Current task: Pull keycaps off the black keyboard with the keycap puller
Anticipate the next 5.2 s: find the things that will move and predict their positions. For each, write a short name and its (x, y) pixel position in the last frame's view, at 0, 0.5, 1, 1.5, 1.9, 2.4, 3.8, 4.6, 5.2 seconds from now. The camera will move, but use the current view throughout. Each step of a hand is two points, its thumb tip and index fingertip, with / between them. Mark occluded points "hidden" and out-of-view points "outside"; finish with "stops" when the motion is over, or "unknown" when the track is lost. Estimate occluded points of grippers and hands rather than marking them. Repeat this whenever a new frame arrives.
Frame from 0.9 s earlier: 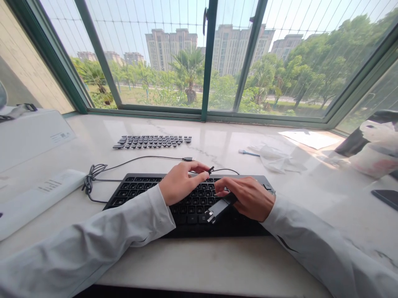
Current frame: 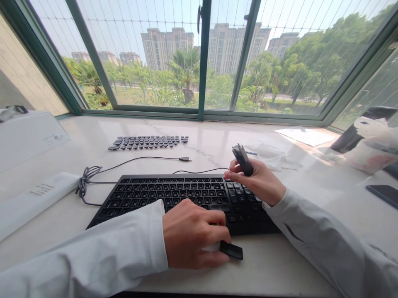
dark keycap puller: (243, 161) (243, 163) (242, 167) (233, 173) (186, 160) (126, 183) (115, 204) (144, 200) (165, 198)
left hand: (229, 258)/(229, 243) (225, 206)/(220, 192) (217, 189)/(212, 187) (207, 180)/(206, 181) (168, 172)/(166, 174) (116, 195)/(112, 194) (98, 207)/(102, 209) (106, 211)/(108, 210) (89, 207)/(100, 205)
right hand: (223, 176)/(230, 173) (221, 181)/(228, 177) (216, 184)/(225, 181) (214, 183)/(216, 175) (176, 174)/(184, 175) (126, 197)/(136, 197) (125, 204)/(132, 205) unknown

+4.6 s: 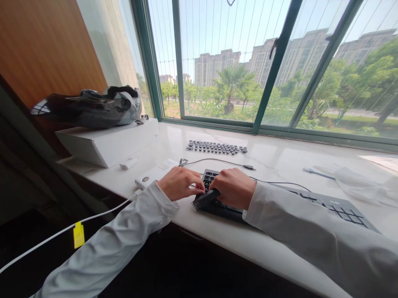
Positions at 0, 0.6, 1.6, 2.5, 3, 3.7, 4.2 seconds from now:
dark keycap puller: (232, 191) (251, 194) (325, 203) (327, 204) (323, 212) (322, 230) (327, 229)
wide black keycap: (325, 263) (325, 263) (330, 251) (304, 206) (301, 209) stops
left hand: (203, 191)/(202, 192) (203, 184)/(204, 185) (334, 255)/(326, 244) (309, 208)/(297, 207) (310, 211)/(301, 209) (300, 214)/(303, 218) (296, 213)/(302, 216)

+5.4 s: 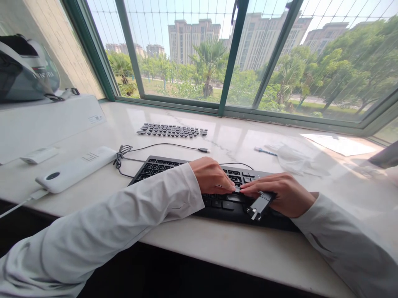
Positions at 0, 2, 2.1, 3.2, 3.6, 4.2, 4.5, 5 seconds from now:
dark keycap puller: (261, 205) (269, 218) (273, 216) (274, 213) (264, 214) (267, 215) (270, 220) (299, 171)
right hand: (253, 194)/(243, 195) (261, 205)/(236, 197) (264, 202)/(239, 192) (263, 197)/(237, 186) (259, 200)/(236, 191) (260, 199)/(235, 190) (261, 199)/(235, 192) (279, 167)/(266, 161)

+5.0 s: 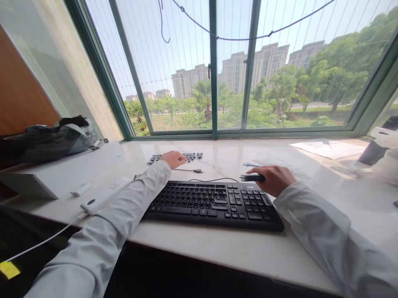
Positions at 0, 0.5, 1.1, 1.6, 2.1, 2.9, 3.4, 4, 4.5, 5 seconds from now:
small black keycap: hidden hidden hidden hidden hidden (205, 183) (203, 188) (207, 197) (209, 201) (208, 204)
left hand: (186, 162)/(186, 160) (190, 160)/(189, 158) (180, 157)/(179, 156) (172, 158)/(171, 157) (189, 161)/(187, 162) (201, 184)/(202, 185) (204, 193)/(202, 190) (207, 201)/(207, 197) (206, 202)/(209, 200) (203, 206)/(209, 207)
right hand: (257, 177)/(247, 173) (258, 178)/(254, 169) (262, 174)/(266, 179) (257, 170)/(261, 171) (254, 170)/(256, 172) (208, 192)/(210, 189) (207, 191)/(204, 187) (213, 190)/(214, 192) (210, 200)/(210, 201) (209, 203)/(209, 204)

